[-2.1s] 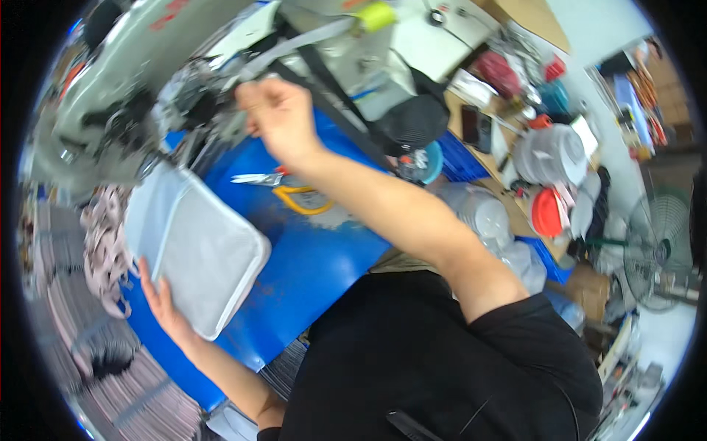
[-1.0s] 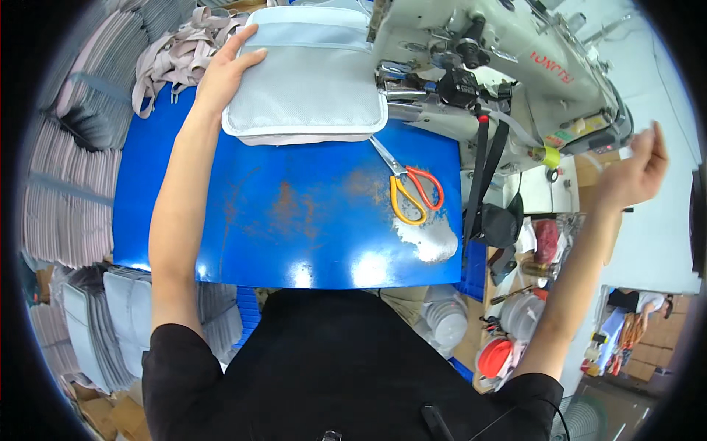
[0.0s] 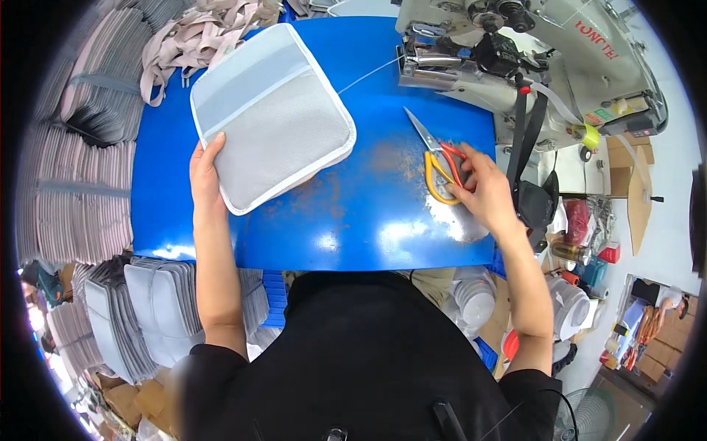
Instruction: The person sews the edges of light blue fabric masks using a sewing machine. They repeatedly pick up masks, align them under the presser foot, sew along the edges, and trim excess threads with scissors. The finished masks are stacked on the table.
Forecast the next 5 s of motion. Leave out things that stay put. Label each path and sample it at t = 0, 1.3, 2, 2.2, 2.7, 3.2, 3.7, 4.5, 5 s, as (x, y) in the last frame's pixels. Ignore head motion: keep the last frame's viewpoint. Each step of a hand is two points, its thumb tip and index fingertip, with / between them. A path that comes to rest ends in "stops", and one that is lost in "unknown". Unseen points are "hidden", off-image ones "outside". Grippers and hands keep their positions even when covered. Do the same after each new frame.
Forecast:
grey fabric pouch with pink lining: (273, 119) (318, 206) (327, 206) (330, 204) (332, 200) (293, 143) (315, 155) (319, 153) (323, 183)
light blue fabric panel: (102, 329) (102, 329) (102, 329) (104, 346) (91, 327) (272, 297) (323, 253) (289, 228) (284, 264)
scissors with red and yellow handles: (437, 157) (451, 146) stops
left hand: (221, 137)/(226, 127) (316, 202)/(309, 185) (163, 276)/(161, 261) (116, 277)/(107, 266) (94, 324)/(86, 314) (277, 242)/(266, 207) (277, 178)/(272, 191) (260, 171)/(250, 164) (260, 218)/(239, 210)
right hand: (456, 194)/(465, 148) (316, 136)/(315, 132) (338, 125)/(349, 121) (338, 125)/(350, 120) (339, 118)/(341, 105) (349, 197)/(341, 188) (376, 195)/(365, 200) (363, 178)/(368, 170) (374, 208)/(404, 199)

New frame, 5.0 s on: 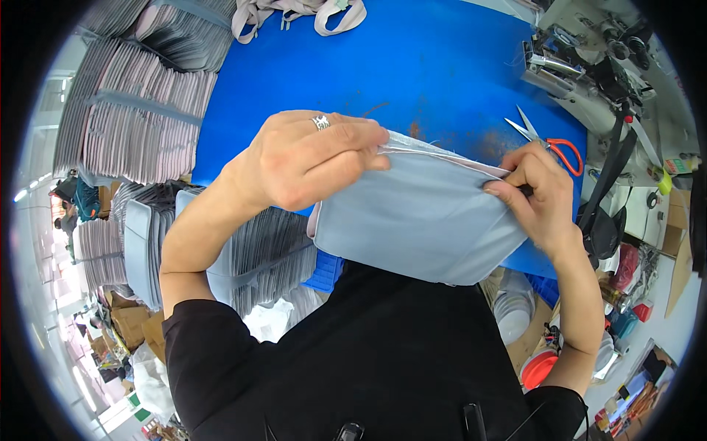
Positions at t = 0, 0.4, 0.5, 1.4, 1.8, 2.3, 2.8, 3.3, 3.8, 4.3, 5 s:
grey fabric pouch with pink lining: (431, 152) (429, 147) (430, 132) hidden hidden (475, 112) (477, 122) (403, 77) (458, 90) (461, 84) (426, 64)
light blue fabric panel: (414, 215) (423, 209) (451, 190) (535, 76) (560, 79) (585, 69) (589, 70) (565, 48) outside (487, 3) (519, 8)
left hand: (377, 164)/(361, 148) (376, 150)/(363, 140) (382, 116)/(367, 110) (501, 23)/(508, 21) (514, 16)/(527, 5) (513, 104)/(522, 92) (524, 107)/(536, 107) (504, 111)/(518, 90) (469, 20)/(485, 25) (452, 94)/(464, 63) (507, 134)/(529, 125)
right hand: (487, 189)/(517, 188) (493, 186)/(519, 186) (492, 177)/(502, 169) (532, 91)/(521, 97) (537, 91)/(523, 93) (532, 84)/(523, 91) (521, 109)/(515, 104) (525, 65)/(517, 69) (521, 70)/(516, 74) (527, 66)/(520, 74) (515, 84)/(513, 75)

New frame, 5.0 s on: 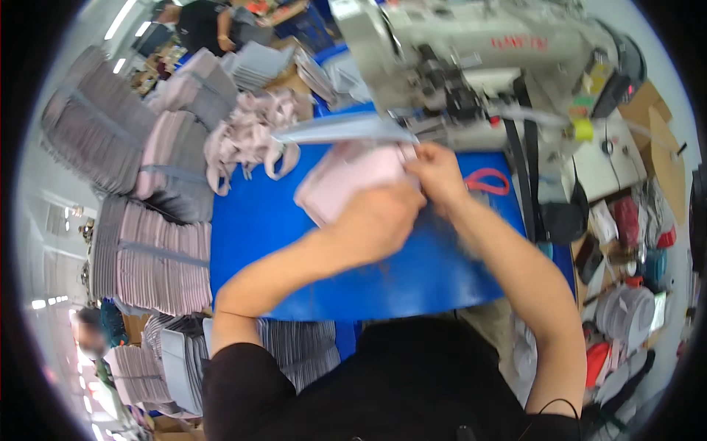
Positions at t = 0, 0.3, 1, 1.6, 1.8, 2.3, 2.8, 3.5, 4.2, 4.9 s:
grey fabric pouch with pink lining: (348, 176) (357, 190) (384, 208) (422, 189) (418, 228) hidden hidden (376, 192) (348, 201) (425, 242)
light blue fabric panel: (345, 130) (374, 134) (335, 129) (358, 173) (363, 180) (334, 159) (344, 156) (378, 142) (365, 129) (365, 199)
left hand: (400, 211)/(413, 195) (333, 150)/(377, 132) (367, 171)/(392, 144) (411, 198)/(412, 179) (406, 216)/(415, 206) (399, 184)/(410, 161) (396, 202)/(398, 166) (369, 178)/(397, 145) (357, 150)/(387, 139) (411, 173)/(409, 154)
right hand: (404, 162)/(403, 155) (400, 165)/(398, 153) (406, 156)/(402, 147) (421, 205)/(419, 186) (420, 211)/(416, 197) (412, 159)/(403, 157) (406, 150)/(407, 151) (403, 170)/(404, 157) (403, 154)/(400, 150) (410, 165)/(405, 158)

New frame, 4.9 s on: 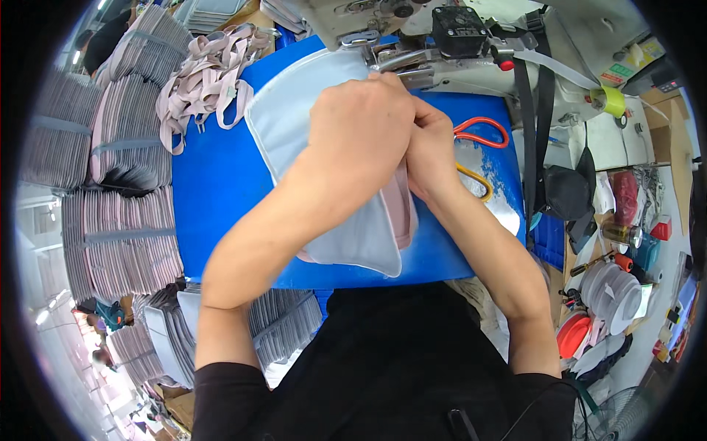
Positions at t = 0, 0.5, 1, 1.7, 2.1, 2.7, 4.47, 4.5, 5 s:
grey fabric pouch with pink lining: (398, 209) (354, 171) (320, 126) (329, 126) (313, 137) (309, 152) (258, 115) (256, 114) (338, 121)
light blue fabric panel: (320, 154) (345, 165) (320, 126) (314, 73) (287, 64) (255, 65) (260, 104) (258, 103) (304, 75)
left hand: (381, 120)/(379, 94) (404, 244)/(414, 235) (387, 196)/(398, 175) (296, 121)/(324, 72) (295, 113)/(342, 90) (311, 106)/(337, 83) (365, 105)/(378, 87) (363, 103)/(378, 85) (315, 111)/(360, 85)
right hand: (381, 109)/(376, 98) (413, 218)/(405, 200) (397, 157)/(384, 143) (368, 92)/(372, 89) (375, 103)/(379, 89) (373, 90)/(373, 87) (371, 92)/(368, 88) (371, 91)/(368, 88) (365, 107)/(371, 91)

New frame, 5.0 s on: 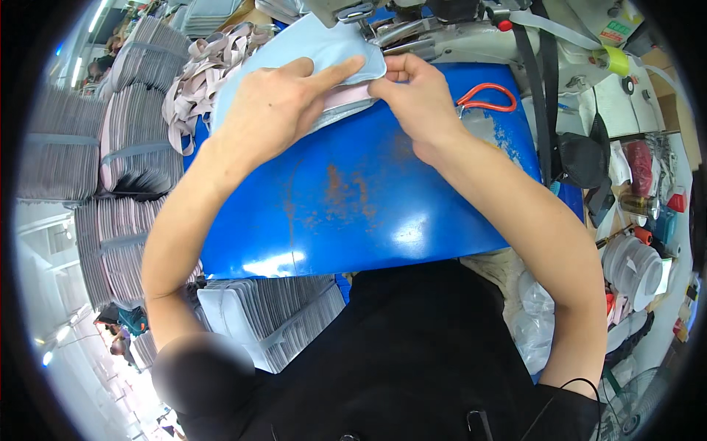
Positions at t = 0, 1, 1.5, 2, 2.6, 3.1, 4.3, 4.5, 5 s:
grey fabric pouch with pink lining: (342, 101) (247, 136) (342, 161) (347, 154) (321, 127) (326, 120) (323, 55) (291, 76) (278, 146)
light blue fabric panel: (304, 61) (242, 130) (342, 161) (347, 154) (321, 127) (326, 120) (321, 53) (290, 74) (278, 145)
left hand: (319, 94)/(360, 64) (341, 72)/(342, 66) (390, 74)/(389, 56) (273, 158)/(266, 140) (253, 124)/(247, 106) (266, 138)/(254, 115) (273, 85)/(262, 65) (251, 111)/(242, 90) (263, 184)/(252, 169)
right hand: (368, 86)/(372, 70) (369, 63)/(369, 65) (391, 65)/(387, 62) (399, 100)/(383, 89) (450, 55)/(442, 57) (422, 99)/(418, 93) unknown

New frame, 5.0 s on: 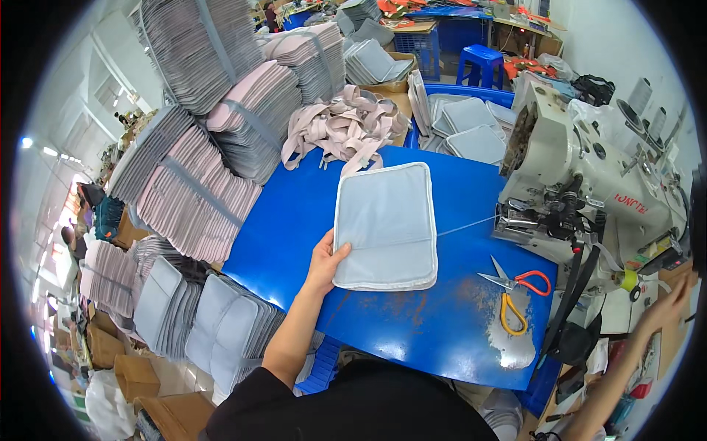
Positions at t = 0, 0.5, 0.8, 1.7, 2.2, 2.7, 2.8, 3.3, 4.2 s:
grey fabric pouch with pink lining: (384, 228) (403, 231) (403, 234) (404, 237) (455, 157) (470, 111) (470, 111) hidden hidden
light blue fabric panel: (384, 227) (403, 230) (403, 233) (404, 237) (455, 155) (470, 111) (470, 111) hidden hidden
scissors with red and yellow handles: (513, 291) (516, 299) (507, 318) (479, 282) (490, 299) (502, 293) (499, 295) (499, 295) (511, 310)
pale pink zipper loop: hidden hidden hidden hidden (371, 169) (371, 169) (370, 168) (339, 182) (415, 272)
left hand: (351, 245)/(347, 226) (370, 245)/(365, 225) (366, 243)/(362, 227) (368, 244)/(364, 227) (427, 158)/(423, 147) (358, 158)/(346, 152) (358, 174)/(348, 170) (301, 182)/(303, 176) (234, 179)/(227, 153)
right hand: (680, 280)/(684, 276) (515, 326)/(529, 289) (510, 346)/(523, 306) (466, 305)/(487, 272) (486, 315)/(509, 293) (506, 314)/(514, 296) (504, 313)/(512, 294) (487, 309)/(493, 293) (463, 246)/(460, 221)

